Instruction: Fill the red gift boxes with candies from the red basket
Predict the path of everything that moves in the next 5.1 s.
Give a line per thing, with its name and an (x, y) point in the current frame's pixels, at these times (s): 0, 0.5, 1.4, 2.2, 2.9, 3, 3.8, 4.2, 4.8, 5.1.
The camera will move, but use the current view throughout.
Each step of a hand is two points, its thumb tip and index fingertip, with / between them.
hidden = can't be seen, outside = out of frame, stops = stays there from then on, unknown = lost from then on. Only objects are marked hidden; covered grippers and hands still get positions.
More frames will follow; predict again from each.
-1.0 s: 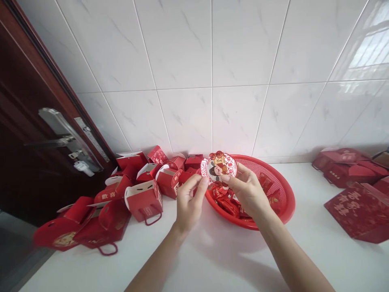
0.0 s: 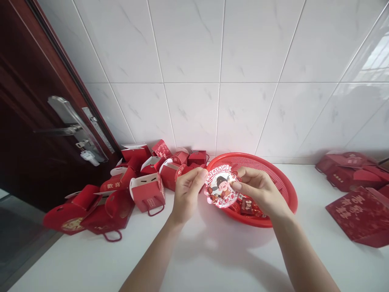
round cartoon-printed candy packet: (221, 187) (221, 189) (221, 190) (226, 183) (244, 178) stops
red candy packet with wedding couple print: hidden hidden hidden hidden (257, 185) (257, 185) (257, 185) (260, 180) (242, 184) (238, 180)
left hand: (205, 169)/(197, 190) (206, 170)/(197, 189) (208, 168)/(201, 187) (212, 167)/(215, 179) (239, 202)/(238, 211) (238, 202)/(237, 211) (238, 202)/(236, 213) (238, 202)/(236, 212) (239, 188)/(238, 184) (236, 186)/(235, 182)
right hand: (232, 187)/(235, 184) (232, 190)/(234, 189) (232, 196)/(234, 191) (237, 182)/(242, 183) (263, 164)/(262, 159) (264, 169)/(263, 164) (259, 196)/(250, 181) (259, 178)/(252, 177) (247, 181)/(240, 169) (243, 174)/(239, 171)

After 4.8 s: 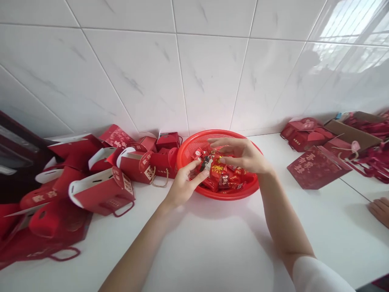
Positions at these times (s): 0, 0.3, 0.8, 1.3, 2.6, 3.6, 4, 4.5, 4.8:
red gift box with white interior and cord handle: (103, 192) (103, 192) (103, 192) (103, 192) hidden (179, 209) (179, 226) (173, 234) (185, 230)
right hand: (219, 161)/(210, 148) (215, 153)/(211, 150) (217, 154)/(215, 151) (219, 156)/(216, 152) (217, 160)/(216, 164) (206, 173)/(200, 174) (206, 216)/(201, 221) (204, 224)/(206, 223) (213, 220)/(205, 216)

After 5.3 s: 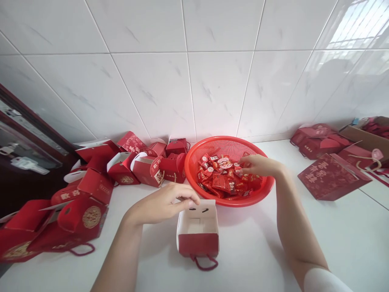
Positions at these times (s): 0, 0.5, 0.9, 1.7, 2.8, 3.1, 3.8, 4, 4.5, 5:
left hand: (196, 202)/(201, 209) (203, 187)/(207, 187) (217, 183)/(221, 178) (217, 198)/(223, 179) (207, 158)/(211, 150) (206, 156)/(210, 148) (207, 156)/(210, 153) (207, 155)/(210, 153) (222, 164)/(226, 165) (230, 183)/(233, 174)
right hand: (240, 169)/(237, 166) (247, 188)/(235, 170) (243, 190)/(234, 174) (243, 203)/(234, 189) (238, 202)/(225, 194) (237, 204)/(225, 195) (232, 202)/(219, 196) (226, 196)/(229, 198) (223, 186)/(220, 191) (229, 200)/(220, 195)

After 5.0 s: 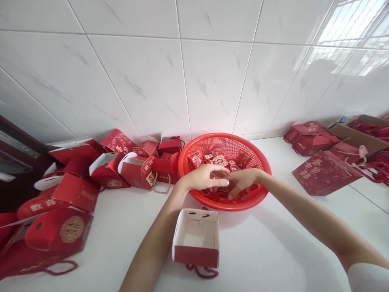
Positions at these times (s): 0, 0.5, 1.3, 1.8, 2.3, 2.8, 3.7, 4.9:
red and gold candy packet: hidden (215, 165) (214, 163) (213, 162) (206, 155) (207, 155) (197, 152) (192, 149)
dark red candy packet with white emblem: hidden hidden hidden (227, 160) (222, 151) (220, 152) (210, 154) (205, 153)
left hand: (229, 184)/(232, 174) (220, 172)/(219, 157) (219, 167)/(217, 163) (219, 162)/(216, 162) (206, 160)/(206, 158) (214, 159)/(208, 155) (210, 156)/(205, 143) (206, 156)/(199, 144)
right hand: (228, 201)/(218, 195) (219, 164)/(214, 167) (221, 167)/(215, 165) (221, 164)/(217, 163) (226, 149)/(223, 146) (223, 149)/(226, 151) (228, 164)/(228, 162) (215, 141)/(223, 145)

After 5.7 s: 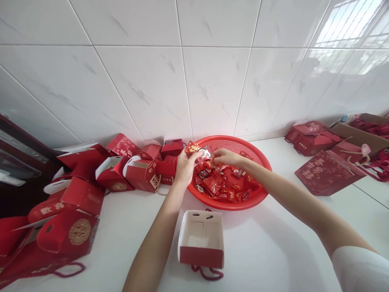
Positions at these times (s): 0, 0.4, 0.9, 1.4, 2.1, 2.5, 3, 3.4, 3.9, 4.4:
red and gold candy packet: (193, 148) (193, 149) (193, 149) (193, 148) (192, 148) (192, 148) (186, 148) (186, 153) (186, 161) (184, 162)
dark red candy packet with white emblem: (204, 153) (205, 154) (205, 154) (204, 153) (204, 154) (203, 153) (199, 152) (200, 156) (200, 166) (199, 167)
red candy packet with dark figure print: hidden hidden hidden hidden hidden (204, 174) (210, 164) (227, 167) (199, 249) (199, 249)
left hand: (205, 151)/(200, 151) (206, 152)/(200, 148) (207, 152)/(201, 148) (206, 152)/(200, 150) (206, 152)/(198, 149) (204, 152)/(197, 150) (199, 151)/(192, 150) (199, 155)/(192, 154) (200, 163)/(194, 160) (197, 164)/(193, 159)
right hand: (213, 164)/(213, 164) (212, 182)/(208, 178) (225, 175)/(220, 172) (213, 180)/(208, 175) (204, 180)/(206, 173) (207, 185)/(201, 179) (210, 170)/(206, 165) (226, 175)/(222, 168) (207, 214)/(193, 207) (197, 215)/(183, 219)

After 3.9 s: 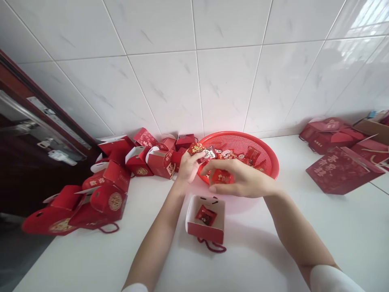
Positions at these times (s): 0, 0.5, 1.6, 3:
red and gold candy packet: (196, 149) (195, 150) hidden (201, 210)
dark red candy packet with white emblem: (208, 154) (207, 155) (211, 206) (212, 211)
right hand: (212, 189)/(201, 183) (204, 189)/(193, 191) (210, 197)/(208, 205) (215, 198)/(212, 199)

